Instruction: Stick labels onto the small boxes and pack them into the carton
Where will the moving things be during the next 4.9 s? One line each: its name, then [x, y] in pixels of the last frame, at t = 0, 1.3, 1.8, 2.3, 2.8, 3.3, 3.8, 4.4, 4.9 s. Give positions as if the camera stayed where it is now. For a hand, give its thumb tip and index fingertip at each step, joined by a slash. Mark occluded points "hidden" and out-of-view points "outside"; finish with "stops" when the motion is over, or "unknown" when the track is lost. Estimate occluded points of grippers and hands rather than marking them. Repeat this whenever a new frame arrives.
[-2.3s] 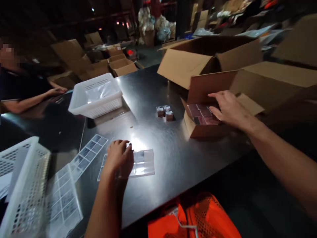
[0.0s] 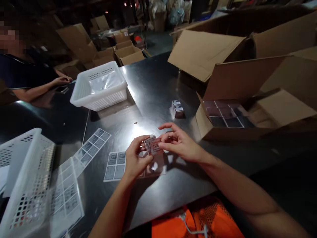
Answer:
small dark product box: [153, 145] [141, 139] [141, 136] [134, 135] [132, 135] [136, 133] [156, 150] stops
label sheet: [133, 166] [133, 166] [132, 163] [132, 162] [136, 160] stops
small printed label: hidden hidden hidden hidden [147, 160] [161, 129] [157, 149] stops
left hand: [152, 153]/[149, 137] [143, 147]/[137, 134] [142, 142]/[137, 133] [138, 140]/[131, 132] [137, 139]/[129, 132] [140, 140]/[127, 128] [160, 155]/[151, 140] [158, 154]/[153, 141] [161, 156]/[155, 142]
right hand: [159, 145]/[159, 131] [156, 154]/[158, 139] [149, 167]/[148, 158] [151, 162]/[150, 159] [151, 161]/[151, 157] [167, 134]/[171, 131] [159, 146]/[164, 132] [158, 145]/[164, 133] [157, 146]/[165, 129]

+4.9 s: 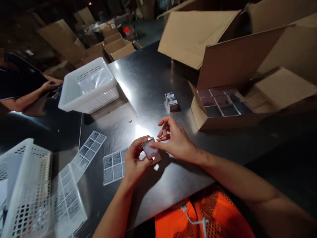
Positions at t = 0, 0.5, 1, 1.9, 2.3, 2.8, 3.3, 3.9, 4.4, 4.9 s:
small dark product box: [150, 149] [270, 92] [275, 98] hidden hidden hidden hidden hidden hidden hidden
small dark product box: [173, 106] [173, 106] [173, 106] [173, 106] [173, 106] [173, 106] [155, 121] [151, 142] [153, 144] [152, 145]
label sheet: [128, 163] [136, 162] [131, 160] [141, 164] [145, 159] [139, 158] stops
left hand: [156, 154]/[149, 140] [143, 148]/[136, 133] [140, 147]/[133, 145] [139, 145]/[139, 138] [134, 142]/[138, 137] [131, 141]/[132, 137] [139, 140]/[135, 131] [149, 150]/[142, 138] [150, 152]/[145, 139] [153, 153]/[147, 140]
right hand: [151, 145]/[158, 126] [267, 110]/[270, 84] [284, 104]/[272, 93] [145, 147]/[140, 143] [148, 148]/[143, 139] [149, 130]/[149, 125] [150, 127]/[158, 111] [154, 141]/[155, 129] [152, 143]/[158, 127] [153, 142]/[160, 125]

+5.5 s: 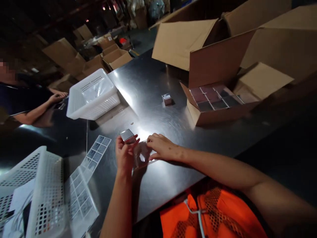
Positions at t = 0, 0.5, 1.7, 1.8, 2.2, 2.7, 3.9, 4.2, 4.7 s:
small dark product box: [128, 136] [134, 135] [150, 144] [150, 144] [151, 144] [153, 146] [235, 89] [240, 89] hidden
label sheet: [142, 154] [140, 154] [137, 152] [137, 152] [137, 152] [137, 152] [91, 185] [134, 162] [136, 170]
left hand: [133, 142]/[127, 136] [140, 138]/[131, 132] [151, 150]/[145, 138] [151, 150]/[145, 138] [151, 150]/[145, 137] [155, 153]/[148, 140] [99, 183]/[87, 184] [121, 167]/[126, 164] [126, 149]/[126, 142]
right hand: [148, 159]/[148, 148] [148, 150]/[149, 149] [151, 140]/[155, 124] [151, 140]/[155, 124] [152, 141]/[155, 124] [152, 148]/[150, 127] [229, 73]/[221, 81] [228, 90]/[222, 82] [143, 149]/[138, 141]

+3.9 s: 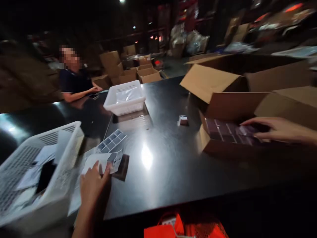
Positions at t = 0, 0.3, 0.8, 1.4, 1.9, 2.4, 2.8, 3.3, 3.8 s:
small dark product box: [183, 120] [183, 120] [183, 120] [183, 120] [183, 120] [183, 120] [183, 120] [183, 120] [156, 144]
label sheet: [103, 163] [139, 161] [142, 167] [159, 178] [161, 159] [153, 159] [154, 160] [160, 174] [169, 178]
left hand: [108, 165]/[98, 162] [127, 161]/[132, 160] [137, 147]/[139, 142] [144, 143]/[144, 145] [150, 140]/[146, 146] [143, 140]/[141, 149] [141, 139]/[140, 143] [147, 143]/[151, 146] [156, 148]/[152, 137]
right hand: [243, 117]/[235, 121] [240, 130]/[236, 122] [152, 152]/[150, 144] [150, 173]/[149, 158] [157, 149]/[158, 146] [152, 153]/[150, 144] [149, 155]/[148, 156] [183, 119]/[182, 105] [160, 150]/[162, 136]

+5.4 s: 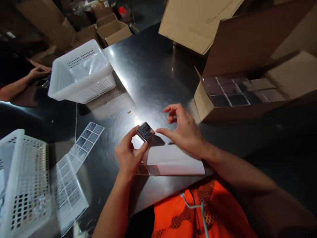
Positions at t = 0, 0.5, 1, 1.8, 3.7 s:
small dark product box: [145, 132] [130, 128] [131, 127] [151, 142] [295, 53]
label sheet: [168, 161] [152, 147] [148, 159] [172, 180] [172, 180]
left hand: [147, 140]/[138, 128] [135, 132]/[122, 127] [134, 133]/[125, 125] [151, 148]/[142, 135] [149, 151]/[146, 132]
right hand: [156, 132]/[164, 114] [145, 156]/[144, 154] [158, 172]/[156, 170] [155, 139]/[157, 118] [297, 70]/[284, 55]

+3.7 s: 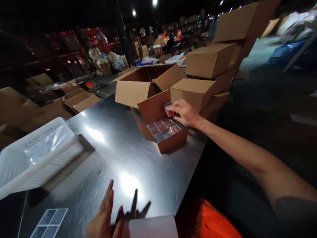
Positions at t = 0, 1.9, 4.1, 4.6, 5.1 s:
label sheet: [148, 228] [148, 228] [148, 228] [102, 207] outside
small cardboard carton with lid: [163, 131] [148, 150] [193, 62] [189, 81] hidden
left hand: [118, 206]/[109, 187] [136, 182]/[136, 163] unknown

